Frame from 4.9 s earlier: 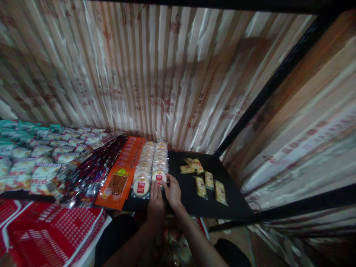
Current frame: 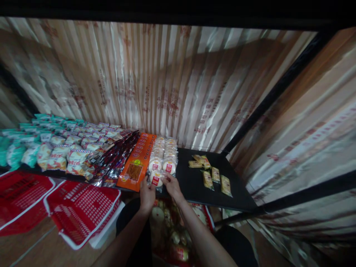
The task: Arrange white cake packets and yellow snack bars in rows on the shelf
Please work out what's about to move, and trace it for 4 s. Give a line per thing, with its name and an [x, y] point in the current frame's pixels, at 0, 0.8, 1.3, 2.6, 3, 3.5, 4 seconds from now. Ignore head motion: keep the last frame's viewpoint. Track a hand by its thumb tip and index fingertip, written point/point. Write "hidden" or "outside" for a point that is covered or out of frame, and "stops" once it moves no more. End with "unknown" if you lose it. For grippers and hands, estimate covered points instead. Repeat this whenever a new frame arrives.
white cake packet with red label: [156, 179] [154, 172] stops
white cake packet with red label: hidden hidden hidden [172, 223] [171, 210] [171, 189] [170, 177]
left hand: [151, 184]/[148, 176] [153, 185]/[153, 175] [159, 206]/[164, 207] [166, 220]/[170, 205] [168, 209]/[167, 207] [164, 191]/[164, 188] [166, 190]/[168, 181]
right hand: [161, 177]/[160, 176] [160, 172]/[164, 164] [163, 197]/[160, 194] unknown

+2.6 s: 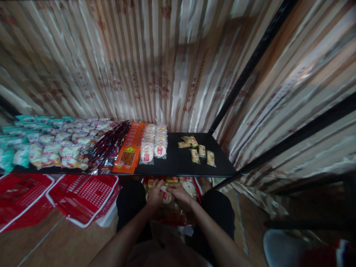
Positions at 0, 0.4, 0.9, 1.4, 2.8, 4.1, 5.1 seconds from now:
white cake packet with red label: [166, 194] [163, 184] [163, 167] [162, 158] [161, 155] stops
left hand: [161, 193]/[163, 181] [161, 184]/[160, 182] [157, 170]/[157, 168] [159, 169]/[160, 161] [156, 205]/[156, 194] [159, 200]/[161, 193] [146, 169]/[147, 166]

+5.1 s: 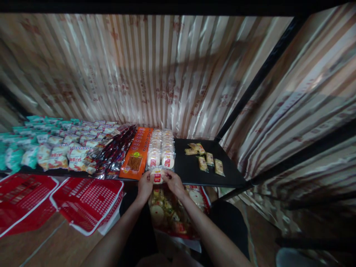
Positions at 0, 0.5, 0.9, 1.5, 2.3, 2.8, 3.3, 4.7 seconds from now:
white cake packet with red label: [157, 177] [154, 168] stops
white cake packet with red label: hidden hidden hidden hidden hidden [165, 206] [165, 202] [171, 171]
left hand: [153, 175]/[154, 173] [150, 174]/[149, 165] [152, 175]/[153, 167] [155, 186]/[158, 179] [162, 219]/[162, 211] [163, 207]/[166, 203] unknown
right hand: [162, 175]/[162, 175] [159, 167]/[159, 166] [159, 168]/[159, 165] [164, 181]/[160, 177] [164, 211]/[161, 211] unknown

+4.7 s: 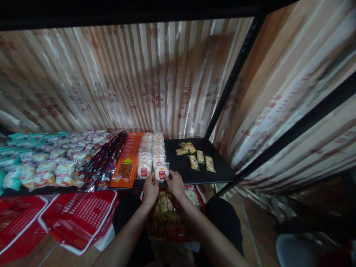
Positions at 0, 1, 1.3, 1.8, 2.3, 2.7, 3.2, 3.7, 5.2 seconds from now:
white cake packet with red label: hidden hidden hidden hidden [150, 201] [156, 207] [167, 205] [161, 195] [161, 171]
left hand: [155, 180]/[157, 174] [160, 186]/[161, 174] [161, 190]/[165, 181] [154, 212]/[150, 201] [152, 204]/[149, 197] [159, 215]/[159, 204] [161, 207]/[158, 194] [159, 197]/[158, 194] [158, 176]/[158, 170]
right hand: [165, 176]/[167, 172] [163, 172]/[165, 170] [172, 174]/[171, 170] [169, 205]/[164, 206] [150, 197]/[146, 200] [158, 202]/[157, 207] [167, 198]/[166, 201] [164, 194]/[163, 191] [164, 169]/[163, 164]

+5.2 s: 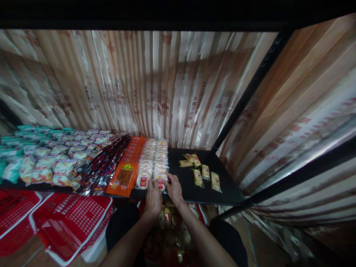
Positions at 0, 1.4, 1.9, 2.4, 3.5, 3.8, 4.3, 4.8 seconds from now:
white cake packet with red label: hidden [188, 229] [185, 224] [177, 226] [159, 224] [154, 207] [144, 189] [144, 185]
left hand: [158, 188]/[158, 181] [190, 262]/[186, 237] [186, 256]/[180, 232] [175, 232]/[178, 227] [156, 215]/[159, 214] [150, 205]/[151, 201] [138, 187]/[140, 184] [142, 191]/[137, 179]
right hand: [165, 181]/[164, 175] [196, 235]/[195, 225] [192, 230]/[190, 228] [181, 222]/[177, 216] [164, 219]/[161, 215] [158, 206]/[158, 204] [149, 191]/[149, 193] [149, 189]/[149, 189]

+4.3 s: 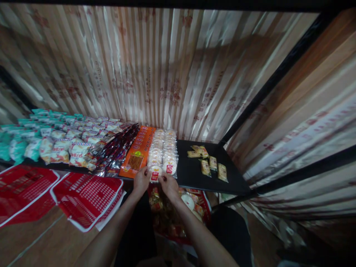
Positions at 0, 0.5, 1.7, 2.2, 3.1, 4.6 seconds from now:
white cake packet with red label: [155, 174] [155, 171] [155, 167] stops
white cake packet with red label: hidden hidden hidden hidden [190, 203] [174, 194]
left hand: [150, 172]/[151, 169] [153, 176]/[149, 165] [155, 173]/[151, 162] [164, 191]/[165, 181] [186, 213]/[187, 204] [170, 197]/[171, 193]
right hand: [160, 176]/[159, 178] [160, 174]/[159, 175] [165, 166]/[167, 157] [186, 187]/[186, 178] [193, 201]/[191, 198] [179, 195]/[180, 194]

